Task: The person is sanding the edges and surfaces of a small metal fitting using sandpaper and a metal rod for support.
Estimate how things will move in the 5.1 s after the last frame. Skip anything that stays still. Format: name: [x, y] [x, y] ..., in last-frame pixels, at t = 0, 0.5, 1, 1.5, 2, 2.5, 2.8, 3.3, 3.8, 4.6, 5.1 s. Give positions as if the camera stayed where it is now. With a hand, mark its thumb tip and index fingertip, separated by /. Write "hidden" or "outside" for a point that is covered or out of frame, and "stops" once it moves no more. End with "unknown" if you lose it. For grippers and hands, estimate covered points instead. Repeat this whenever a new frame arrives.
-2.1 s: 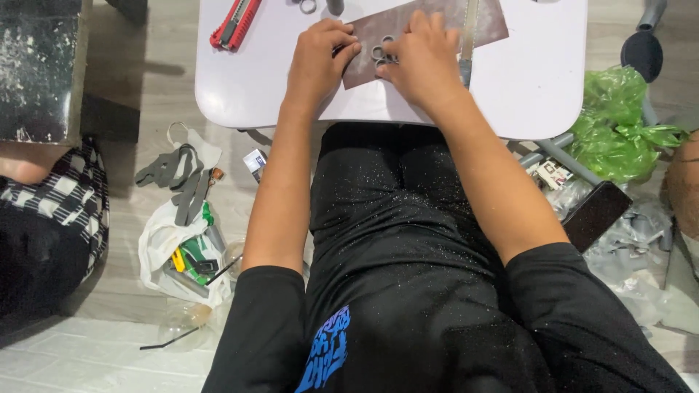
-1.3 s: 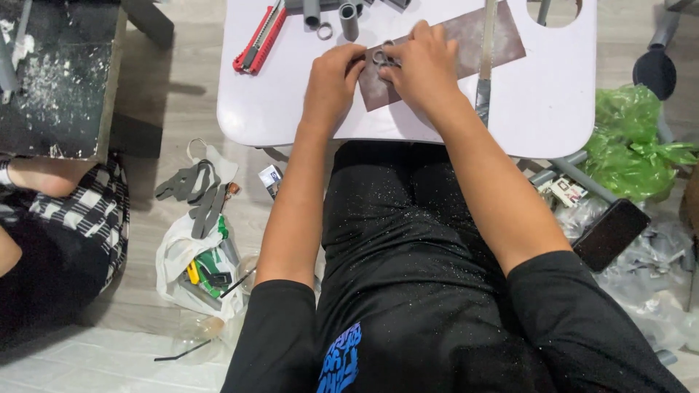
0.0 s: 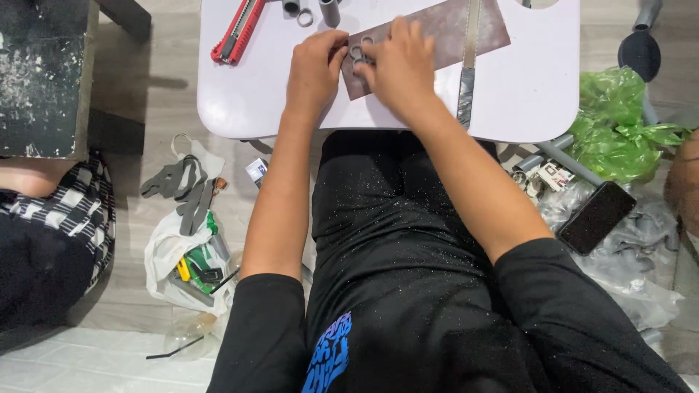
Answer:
cluster of small grey rings: [363, 55] [382, 51] [387, 54] [387, 62] [384, 53] [386, 57] [384, 57] [390, 62] [374, 69] [373, 70] [366, 65]
right hand: [359, 65]/[366, 52] [371, 67]/[380, 46] [377, 67]/[385, 48] [374, 73]/[386, 49] [372, 65]/[386, 51] [374, 70]/[386, 56] [373, 74]/[383, 54] [378, 76]/[388, 56] [363, 83]/[374, 61] [364, 83]/[376, 59] [359, 76]/[370, 53]

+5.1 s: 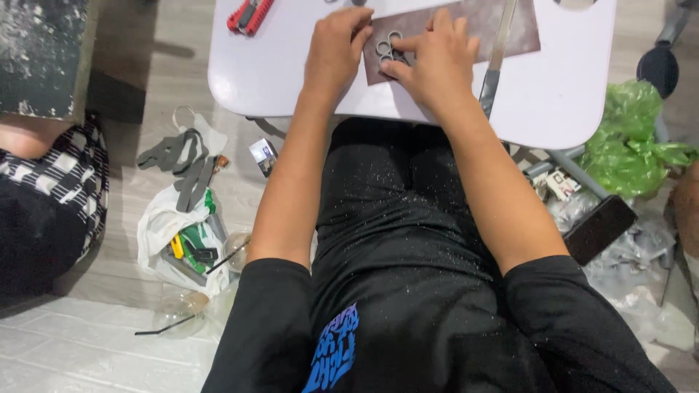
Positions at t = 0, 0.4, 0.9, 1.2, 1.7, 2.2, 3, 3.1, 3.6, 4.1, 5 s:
cluster of small grey rings: [390, 49] [391, 41] [402, 30] [394, 55] [384, 39] [405, 29] [400, 34] [418, 37] [420, 44] [401, 46] [394, 34]
right hand: [382, 60]/[395, 37] [383, 54]/[397, 34] [393, 43]/[406, 22] [387, 67]/[398, 45] [382, 54]/[391, 35] [394, 45]/[408, 25] [390, 49]/[403, 28] [405, 49]/[419, 29] [398, 57]/[419, 35] [395, 55]/[407, 35] [390, 44]/[405, 26]

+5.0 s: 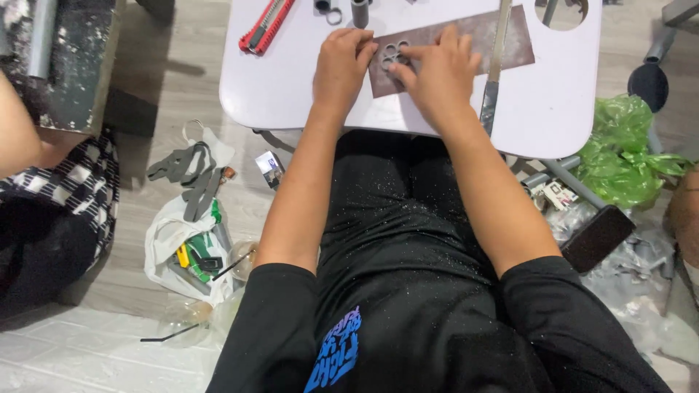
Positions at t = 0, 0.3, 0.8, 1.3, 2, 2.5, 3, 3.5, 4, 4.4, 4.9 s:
cluster of small grey rings: [395, 56] [406, 74] [397, 69] [400, 56] [401, 71] [407, 52] [428, 54] [413, 70] [395, 64] [389, 59] [389, 48]
right hand: [391, 65]/[405, 49] [402, 76]/[417, 65] [390, 77]/[406, 64] [397, 64]/[410, 48] [393, 77]/[410, 71] [396, 63]/[411, 49] [410, 61]/[428, 52] [400, 76]/[417, 69] [387, 70]/[404, 54] [391, 67]/[396, 54] [391, 54]/[398, 39]

